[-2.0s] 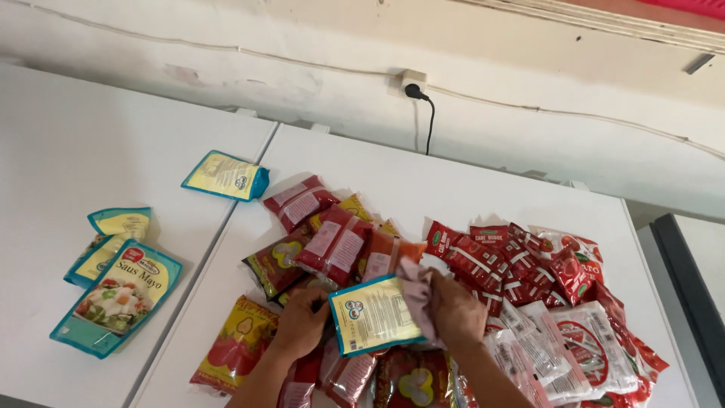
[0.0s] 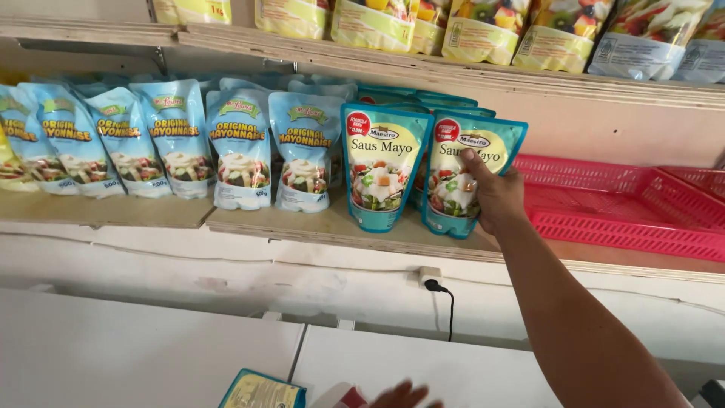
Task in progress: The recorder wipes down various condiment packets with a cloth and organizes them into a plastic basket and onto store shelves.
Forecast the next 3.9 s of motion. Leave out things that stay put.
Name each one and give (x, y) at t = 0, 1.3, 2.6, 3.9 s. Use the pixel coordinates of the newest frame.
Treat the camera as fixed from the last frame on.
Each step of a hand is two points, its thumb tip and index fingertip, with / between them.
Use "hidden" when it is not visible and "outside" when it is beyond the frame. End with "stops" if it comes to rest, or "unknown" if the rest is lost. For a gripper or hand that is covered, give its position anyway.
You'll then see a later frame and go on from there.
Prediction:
teal Saus Mayo pouch: (468, 176) (446, 173) (427, 176) hidden
left hand: outside/(431, 393) (424, 262)/(424, 234) outside outside
right hand: (468, 154)/(466, 152) (441, 214)/(458, 193) outside outside

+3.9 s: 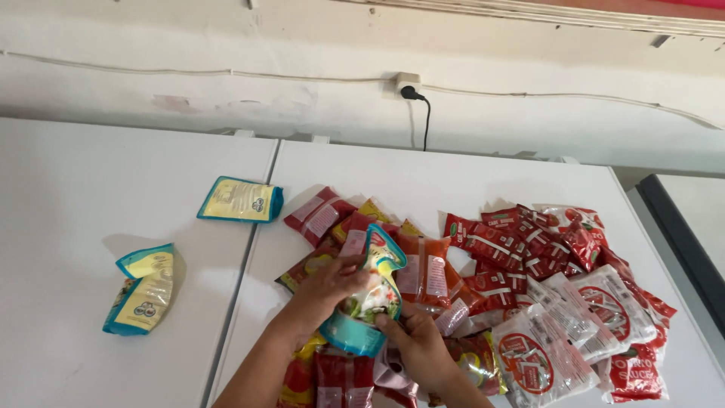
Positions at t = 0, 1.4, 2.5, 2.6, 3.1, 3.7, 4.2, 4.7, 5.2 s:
pink cloth: (451, 317) (401, 297) (418, 278) (402, 286) (387, 252) (424, 258) (424, 244) (496, 254) (392, 297)
teal Saus Mayo pouch: (368, 292) (375, 292) (376, 309) (370, 312) (374, 316) (386, 290) (392, 277) (423, 291) (405, 285)
left hand: (364, 279)/(364, 270) (362, 312)/(367, 299) (337, 316)/(362, 316) (335, 313)/(363, 314) (340, 317)/(358, 319) (357, 294)/(374, 284) (360, 281)/(378, 269) (401, 332)/(417, 292) (354, 319)/(357, 305)
right hand: (378, 317)/(372, 311) (408, 291)/(394, 263) (411, 282)/(408, 272) (391, 284)/(390, 278) (399, 258)/(400, 257) (419, 258)/(423, 243) (430, 250)/(431, 248) (489, 250)/(497, 250) (411, 295)/(399, 281)

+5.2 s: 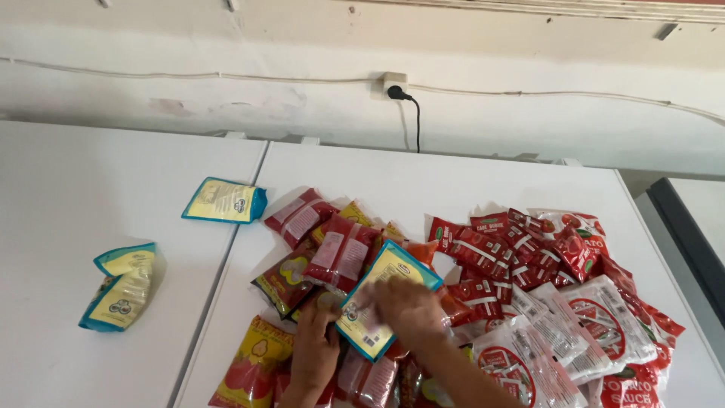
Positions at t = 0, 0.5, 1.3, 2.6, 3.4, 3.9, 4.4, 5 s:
pink cloth: (372, 308) (333, 308) (422, 340) hidden hidden hidden hidden hidden
teal Saus Mayo pouch: (387, 297) (389, 296) (397, 286) (468, 205) outside outside outside outside
left hand: (332, 329)/(336, 315) (327, 332)/(327, 325) (390, 327)/(384, 266) (460, 129)/(476, 157) (504, 18)/(491, 7) (484, 65)/(483, 61) (459, 98)/(460, 98) outside
right hand: (392, 307)/(381, 293) (344, 305)/(346, 304) (431, 328)/(436, 322) (467, 231)/(452, 214) outside outside outside outside

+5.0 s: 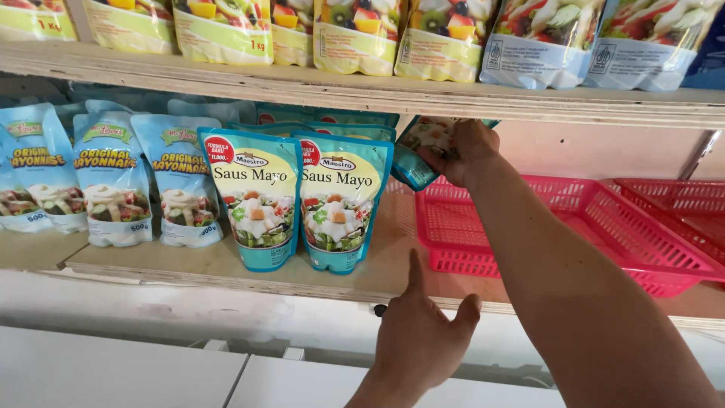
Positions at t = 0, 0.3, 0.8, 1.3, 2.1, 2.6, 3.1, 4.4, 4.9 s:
teal Saus Mayo pouch: (431, 151) (426, 157) (420, 168) (415, 165) (413, 161) (403, 166) (403, 166) hidden hidden
pink plastic basket: (561, 232) (580, 230) (571, 227) (571, 227) (571, 227) (571, 227) (571, 227) hidden hidden
left hand: (474, 313)/(412, 253) (491, 302)/(445, 249) (484, 311)/(442, 262) (485, 313)/(452, 265) (484, 316)/(454, 267) (415, 371)/(413, 367) outside outside outside
right hand: (459, 118)/(451, 120) (448, 129)/(438, 127) (437, 143)/(429, 144) (436, 144)/(428, 146) (435, 142)/(428, 141) (434, 178)/(453, 151) outside outside outside

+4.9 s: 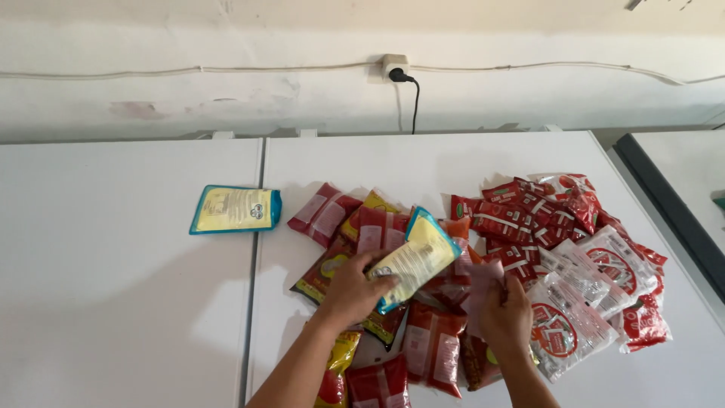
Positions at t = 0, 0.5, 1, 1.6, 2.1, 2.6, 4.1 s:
pink cloth: (483, 290) (389, 262) (405, 263) (392, 263) (376, 253) (399, 238) (417, 265)
teal Saus Mayo pouch: (415, 261) (402, 267) (397, 268) (380, 274) (410, 260) (389, 279) (368, 310)
left hand: (395, 282)/(386, 261) (372, 285)/(362, 275) (372, 279)/(376, 276) (359, 290)/(366, 272) (366, 285)/(371, 274) (381, 299)/(379, 268) (327, 297)/(348, 292)
right hand: (492, 285)/(497, 278) (388, 274)/(399, 235) (420, 250)/(402, 237) (400, 256)/(398, 240) (388, 255)/(391, 242) (415, 235)/(415, 219) (416, 262)/(415, 246)

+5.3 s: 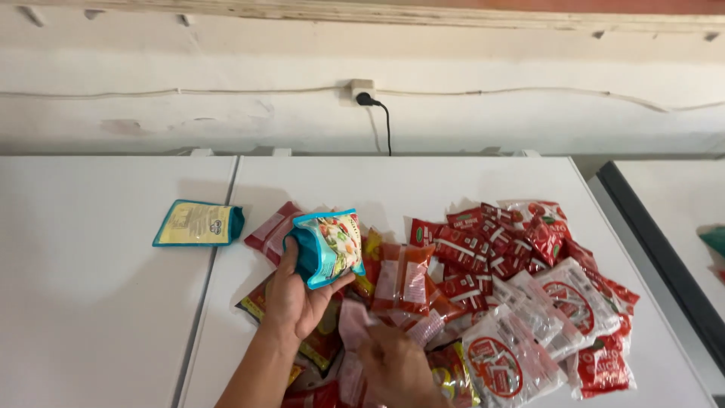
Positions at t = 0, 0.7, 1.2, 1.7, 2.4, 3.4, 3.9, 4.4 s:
pink cloth: (356, 338) (422, 283) hidden hidden hidden hidden hidden hidden
teal Saus Mayo pouch: (328, 246) (405, 220) (433, 103) outside outside outside outside outside
left hand: (287, 239)/(322, 227) (327, 248)/(362, 228) (406, 143)/(388, 124) outside/(437, 6) outside outside outside outside
right hand: (373, 338)/(367, 320) (470, 171)/(433, 178) (508, 37)/(471, 77) outside outside outside outside outside

